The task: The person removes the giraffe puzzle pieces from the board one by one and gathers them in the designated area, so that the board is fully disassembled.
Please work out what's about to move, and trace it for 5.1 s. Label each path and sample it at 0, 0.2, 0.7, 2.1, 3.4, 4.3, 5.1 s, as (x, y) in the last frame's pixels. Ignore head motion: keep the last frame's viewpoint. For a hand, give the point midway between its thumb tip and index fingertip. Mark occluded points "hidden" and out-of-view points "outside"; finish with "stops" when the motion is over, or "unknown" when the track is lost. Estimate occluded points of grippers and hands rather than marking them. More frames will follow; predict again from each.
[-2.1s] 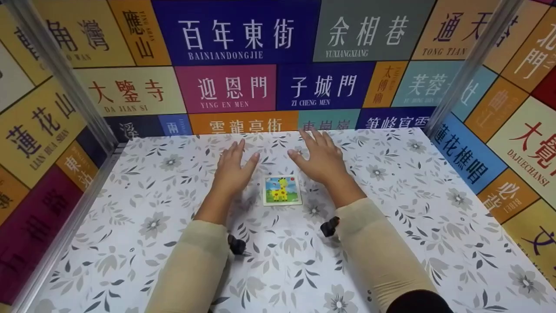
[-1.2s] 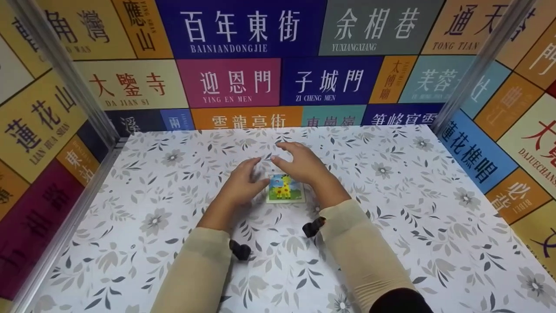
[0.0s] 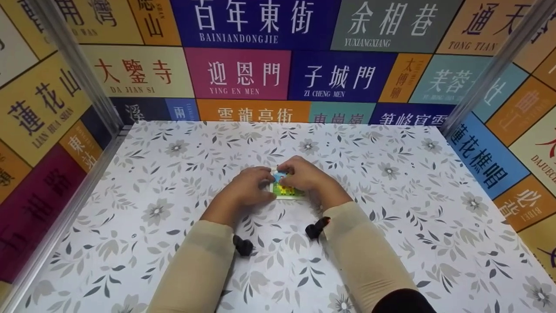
blue sky corner puzzle piece: (279, 177) (278, 176) (279, 176) (309, 154) (314, 163) hidden hidden
right hand: (284, 172) (283, 172) (282, 173) (317, 144) (324, 153) (302, 159) (290, 174)

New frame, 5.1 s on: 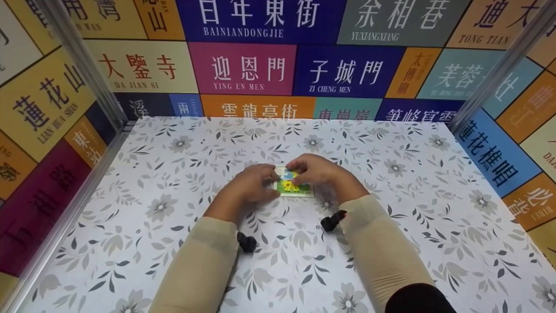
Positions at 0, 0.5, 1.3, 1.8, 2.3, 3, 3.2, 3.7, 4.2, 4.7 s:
giraffe head puzzle piece: (294, 173) (294, 173) (293, 172) (293, 169) (305, 153) (331, 154) (334, 158) (334, 161) (334, 161) hidden
right hand: (295, 171) (294, 173) (296, 170) (299, 166) (311, 145) (339, 144) (344, 147) (346, 149) (346, 149) (332, 145)

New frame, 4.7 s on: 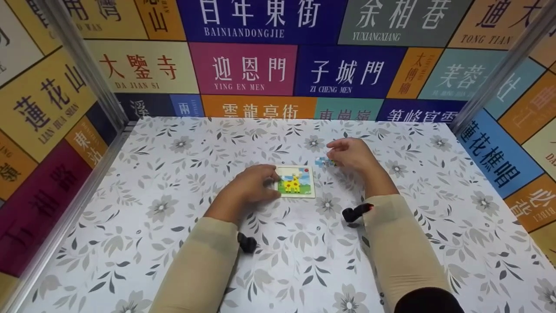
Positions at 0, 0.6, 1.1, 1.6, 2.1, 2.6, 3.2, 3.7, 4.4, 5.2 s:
sky puzzle piece with red sun: (305, 172) (305, 172) (305, 172) (304, 175) (304, 175) (304, 169) (313, 160) (346, 151) (350, 161) (350, 162)
right hand: (333, 146) (307, 153) (306, 168) (307, 174) (306, 174) (308, 167) (317, 148) (354, 140) (360, 150) (359, 148)

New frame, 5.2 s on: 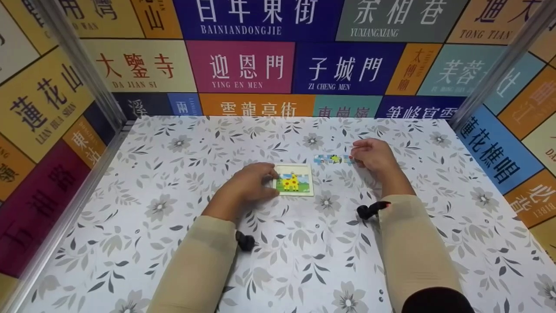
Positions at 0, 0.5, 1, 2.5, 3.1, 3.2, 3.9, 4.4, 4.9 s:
blue and green edge puzzle piece with yellow tab: (284, 178) (284, 178) (284, 178) (284, 178) (282, 177) (282, 177) (282, 173) (307, 159) (321, 166)
right hand: (358, 145) (335, 144) (304, 149) (290, 176) (290, 172) (291, 170) (293, 165) (318, 150) (333, 157)

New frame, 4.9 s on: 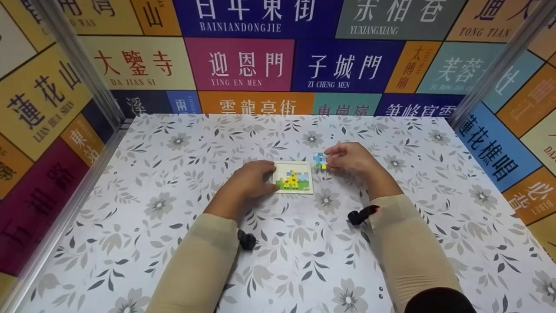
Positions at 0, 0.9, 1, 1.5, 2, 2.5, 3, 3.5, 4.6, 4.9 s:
yellow giraffe body puzzle piece: (293, 177) (293, 177) (293, 177) (293, 177) (293, 177) (293, 177) (292, 177) (292, 175) (319, 163) (331, 161)
right hand: (332, 154) (332, 158) (332, 158) (310, 159) (298, 161) (299, 171) (298, 173) (298, 172) (327, 156) (340, 154)

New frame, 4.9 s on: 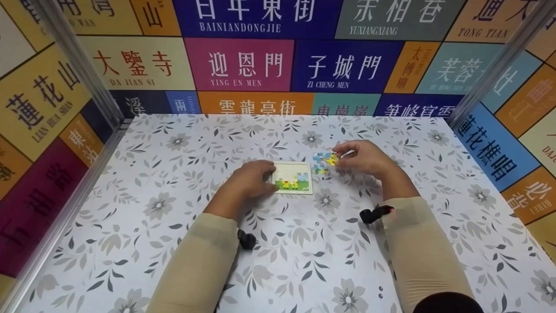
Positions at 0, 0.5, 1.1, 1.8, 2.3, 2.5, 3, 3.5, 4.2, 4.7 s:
right hand: (340, 154) (342, 162) (342, 164) (336, 160) (315, 160) (308, 158) (306, 170) stops

